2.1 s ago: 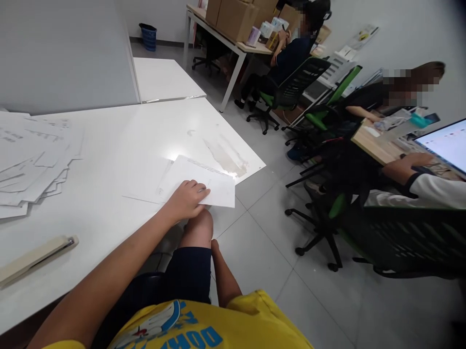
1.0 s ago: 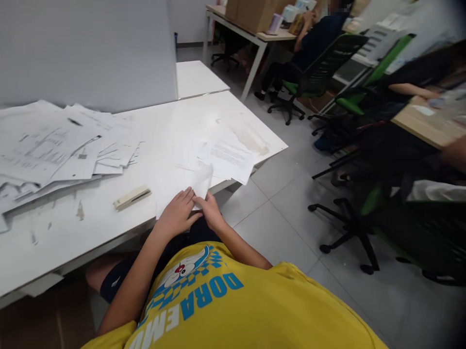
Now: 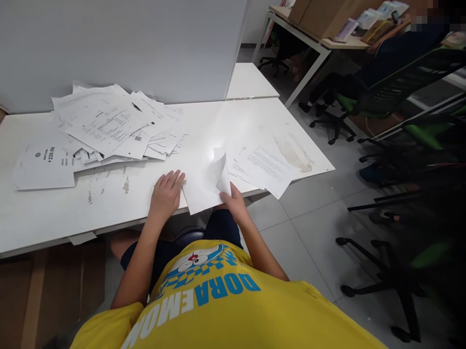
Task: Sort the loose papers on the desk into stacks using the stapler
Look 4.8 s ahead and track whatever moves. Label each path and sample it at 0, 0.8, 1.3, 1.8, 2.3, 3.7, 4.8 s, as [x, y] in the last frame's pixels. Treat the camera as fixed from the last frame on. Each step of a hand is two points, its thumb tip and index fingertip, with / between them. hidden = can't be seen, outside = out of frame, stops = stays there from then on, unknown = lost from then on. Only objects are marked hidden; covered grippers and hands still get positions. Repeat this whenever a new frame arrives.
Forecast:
mostly blank white sheet: [205, 184] [214, 180] [100, 117] [91, 111] stops
sheet with dense paragraphs: [269, 167] [269, 167] [269, 167] [269, 169] [261, 156] [205, 185] [197, 186]
left hand: [178, 189]/[186, 173] [179, 193]/[184, 174] [175, 194]/[180, 179] [172, 193]/[173, 178] [171, 192]/[172, 175] [170, 194]/[172, 178] [166, 196]/[177, 182]
right hand: [221, 193]/[220, 180] [227, 184]/[227, 188] [132, 125]/[137, 123] [241, 171]/[248, 160] [271, 166]/[267, 163] [220, 203]/[209, 201] [208, 211]/[200, 199]

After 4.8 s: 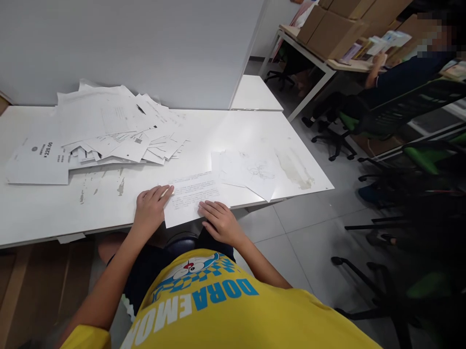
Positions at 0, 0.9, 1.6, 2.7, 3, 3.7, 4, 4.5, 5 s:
cream stapler: hidden [149, 193] [149, 193] [149, 193] [149, 193] [157, 194] [159, 189] [159, 191] [160, 186]
sheet with dense paragraphs: [194, 195] [210, 206] [184, 169] [137, 126] [126, 119] [140, 125] stops
sheet with line drawings: [251, 172] [251, 172] [251, 172] [252, 167] [249, 164] [202, 184] [202, 182] [206, 181] [200, 181]
left hand: [161, 202]/[174, 188] [176, 206]/[194, 205] [197, 203]/[209, 193] [149, 153]/[146, 132] [138, 147]/[118, 120] [168, 193]/[169, 181] [169, 193]/[170, 178] stops
right hand: [203, 221]/[195, 208] [225, 212]/[212, 201] [219, 176]/[209, 166] [243, 184]/[252, 172] [248, 181]/[248, 176] [219, 208]/[208, 202] [215, 208]/[205, 203] [217, 208]/[209, 203] [207, 206]/[199, 202]

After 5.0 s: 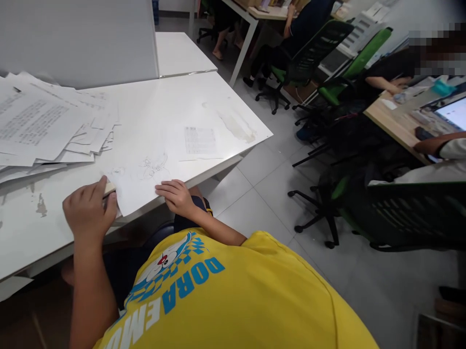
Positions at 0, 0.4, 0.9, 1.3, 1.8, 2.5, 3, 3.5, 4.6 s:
cream stapler: [98, 194] [103, 195] [104, 192] [101, 195] [101, 201] [100, 198] [101, 197] [96, 205] [96, 200]
sheet with line drawings: [144, 173] [157, 172] [142, 174] [141, 171] [139, 174] [137, 174] [139, 175] [157, 180] [6, 120]
sheet with printed table: [198, 142] [198, 142] [198, 142] [198, 142] [198, 142] [198, 142] [198, 142] [198, 142] [209, 151]
left hand: [113, 194]/[105, 178] [124, 197]/[112, 178] [126, 199]/[115, 178] [123, 199]/[109, 178] [115, 199]/[107, 180] [108, 197]/[96, 175] [114, 197]/[109, 177] [130, 215]/[121, 191] [42, 160]/[21, 137]
right hand: [164, 195]/[154, 194] [174, 195]/[162, 193] [166, 196]/[148, 196] [161, 198]/[144, 195] [159, 202]/[142, 196] [162, 200]/[144, 199] [160, 201]/[144, 200] [171, 197]/[156, 193] [207, 164]/[203, 155]

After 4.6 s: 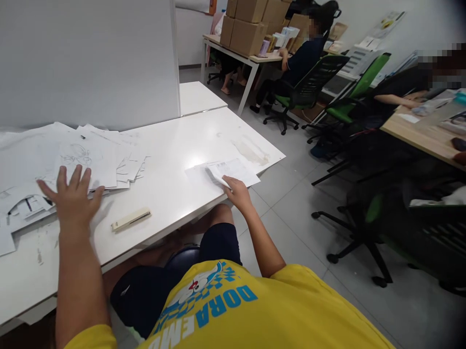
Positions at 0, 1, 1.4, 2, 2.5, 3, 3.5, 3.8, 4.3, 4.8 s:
cream stapler: [131, 220] [138, 216] [136, 217] [137, 215] [137, 217] [133, 220] [130, 226] [131, 228] [130, 229] [126, 229]
sheet with line drawings: [76, 158] [98, 163] [98, 163] [98, 163] [98, 163] [98, 163] [98, 163] [98, 163] hidden hidden
sheet with printed table: [227, 174] [172, 201] [172, 202] [172, 202] [172, 202] [173, 203] [171, 207] [158, 132] [41, 177] [64, 169]
sheet with spaced text lines: hidden [223, 175] [237, 171] [235, 171] [175, 151] [173, 156] stops
sheet with short text columns: hidden hidden hidden [217, 176] [217, 176] [217, 176] [217, 176] [217, 176] [217, 176] [228, 180]
left hand: [98, 187]/[87, 171] [153, 217]/[148, 198] [153, 216]/[148, 203] [153, 217]/[148, 198] [151, 216]/[148, 197] [151, 221]/[145, 200] [150, 223]/[148, 205] [150, 225]/[148, 207] [144, 226]/[144, 211] [144, 222]/[143, 207]
right hand: [225, 186]/[221, 178] [177, 218]/[175, 201] [233, 181]/[240, 171] [244, 183]/[235, 177] [173, 166]/[169, 166] [169, 238]/[169, 205] [188, 221]/[172, 211] [186, 166]/[168, 144] [91, 191]/[73, 177] [236, 202]/[240, 185]

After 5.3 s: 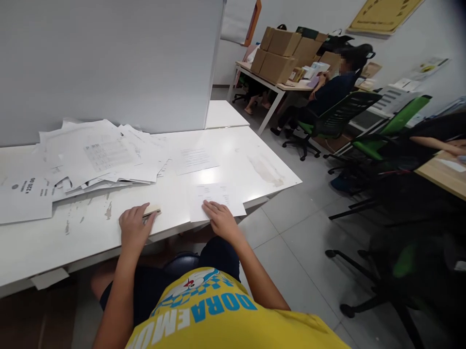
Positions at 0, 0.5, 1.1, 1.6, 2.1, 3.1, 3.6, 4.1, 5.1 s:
sheet with spaced text lines: [195, 159] [195, 159] [195, 159] [195, 159] [195, 159] [195, 159] [195, 159] [204, 175] [190, 205]
sheet with short text columns: [216, 201] [191, 205] [191, 207] [189, 208] [187, 207] [187, 209] [170, 218] [67, 144] [111, 159]
left hand: [153, 212]/[149, 205] [155, 212]/[150, 208] [158, 213]/[151, 210] [160, 213]/[153, 209] [160, 214]/[156, 205] [156, 215]/[151, 199] [152, 214]/[170, 210] [105, 179]/[94, 157] [160, 223]/[162, 212]
right hand: [214, 217]/[202, 205] [186, 227]/[176, 214] [184, 231]/[177, 218] [184, 231]/[177, 220] [184, 232]/[175, 220] [181, 238]/[180, 215] [184, 218]/[171, 209] [191, 194]/[194, 186] [180, 225]/[176, 214]

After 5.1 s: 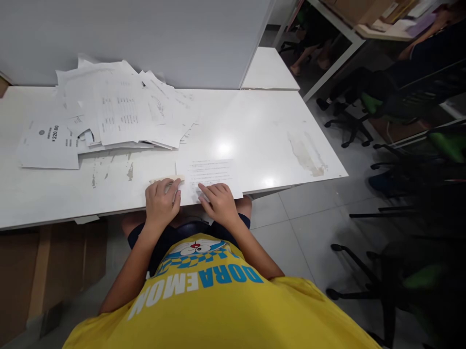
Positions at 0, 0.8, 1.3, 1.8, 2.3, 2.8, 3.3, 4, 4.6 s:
sheet with spaced text lines: [210, 178] [208, 175] [231, 178] [134, 43] [106, 88] stops
sheet with short text columns: [127, 110] [127, 110] [127, 110] [116, 123] [164, 188] [216, 175] [215, 178] [210, 175] [208, 170]
left hand: [177, 192]/[179, 181] [180, 189]/[180, 181] [117, 166]/[102, 149] [135, 149]/[137, 146] [159, 183]/[164, 185] [181, 179]/[179, 167] [177, 189]/[181, 178] stops
right hand: [198, 197]/[194, 185] [188, 181]/[180, 177] [244, 197]/[232, 187] [163, 83]/[149, 74] [184, 224]/[169, 181] [219, 198]/[206, 189] [200, 204]/[192, 190] [190, 190]/[185, 173] [184, 186]/[181, 182]

